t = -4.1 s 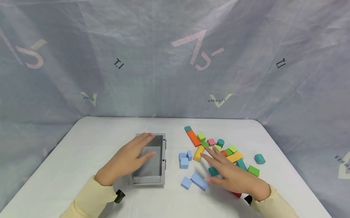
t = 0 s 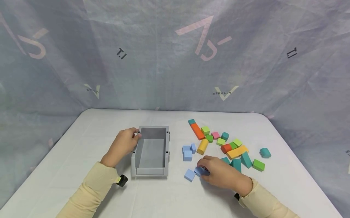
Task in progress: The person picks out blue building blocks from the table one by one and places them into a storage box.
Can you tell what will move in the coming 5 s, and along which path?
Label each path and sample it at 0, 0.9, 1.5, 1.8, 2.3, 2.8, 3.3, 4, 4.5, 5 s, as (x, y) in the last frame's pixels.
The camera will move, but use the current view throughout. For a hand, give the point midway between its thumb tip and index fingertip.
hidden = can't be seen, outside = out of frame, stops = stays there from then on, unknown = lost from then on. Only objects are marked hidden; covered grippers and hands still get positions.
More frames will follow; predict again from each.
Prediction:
long light blue block: (202, 173) (202, 173) (202, 170) (202, 167) (192, 157) (177, 147) (165, 139) (153, 137) (149, 138) (147, 140)
right hand: (199, 173) (200, 173) (200, 170) (200, 166) (191, 156) (175, 148) (164, 139) (151, 138) (148, 139) (147, 141)

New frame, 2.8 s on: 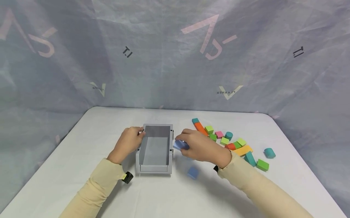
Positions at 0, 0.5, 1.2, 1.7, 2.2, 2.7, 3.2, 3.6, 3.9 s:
long light blue block: (181, 145) (169, 137) (157, 135) (154, 136) (151, 139) (151, 141) stops
right hand: (179, 146) (168, 137) (156, 136) (152, 137) (151, 139) (152, 142) stops

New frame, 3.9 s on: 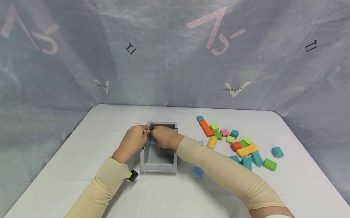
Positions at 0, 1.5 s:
right hand: (155, 140) (187, 127)

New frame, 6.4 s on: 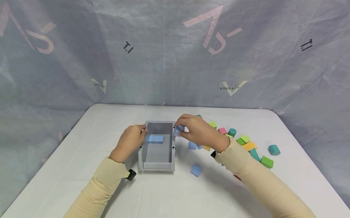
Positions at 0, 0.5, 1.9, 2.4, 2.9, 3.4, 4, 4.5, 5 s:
light blue cube: (179, 131) (168, 128) (153, 147) stops
right hand: (177, 132) (164, 131) (151, 147) (151, 147) (152, 147) (152, 148) (152, 147) (152, 144) (157, 138)

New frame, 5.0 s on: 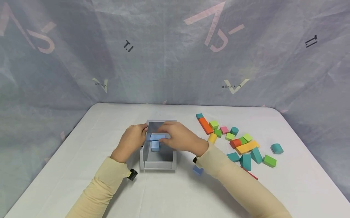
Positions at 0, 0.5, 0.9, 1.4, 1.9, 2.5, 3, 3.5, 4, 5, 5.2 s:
light blue square block: (198, 170) (198, 170) (198, 170) (198, 170) (198, 170) (198, 170) (198, 167) (198, 166) (198, 163) (191, 142) (184, 137)
right hand: (159, 137) (180, 134) (192, 143) (193, 154) (193, 163) (192, 167) (192, 170) (193, 169) (193, 168) (187, 147) (180, 141)

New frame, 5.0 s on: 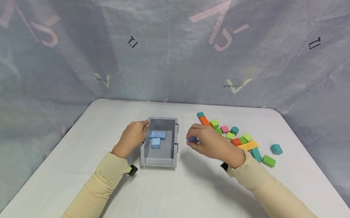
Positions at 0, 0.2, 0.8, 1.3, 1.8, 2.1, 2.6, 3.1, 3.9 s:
light blue square block: (193, 140) (187, 134) (170, 131) (159, 143) (155, 152) (154, 153) hidden hidden hidden
right hand: (188, 145) (182, 139) (165, 135) (157, 146) (155, 154) stops

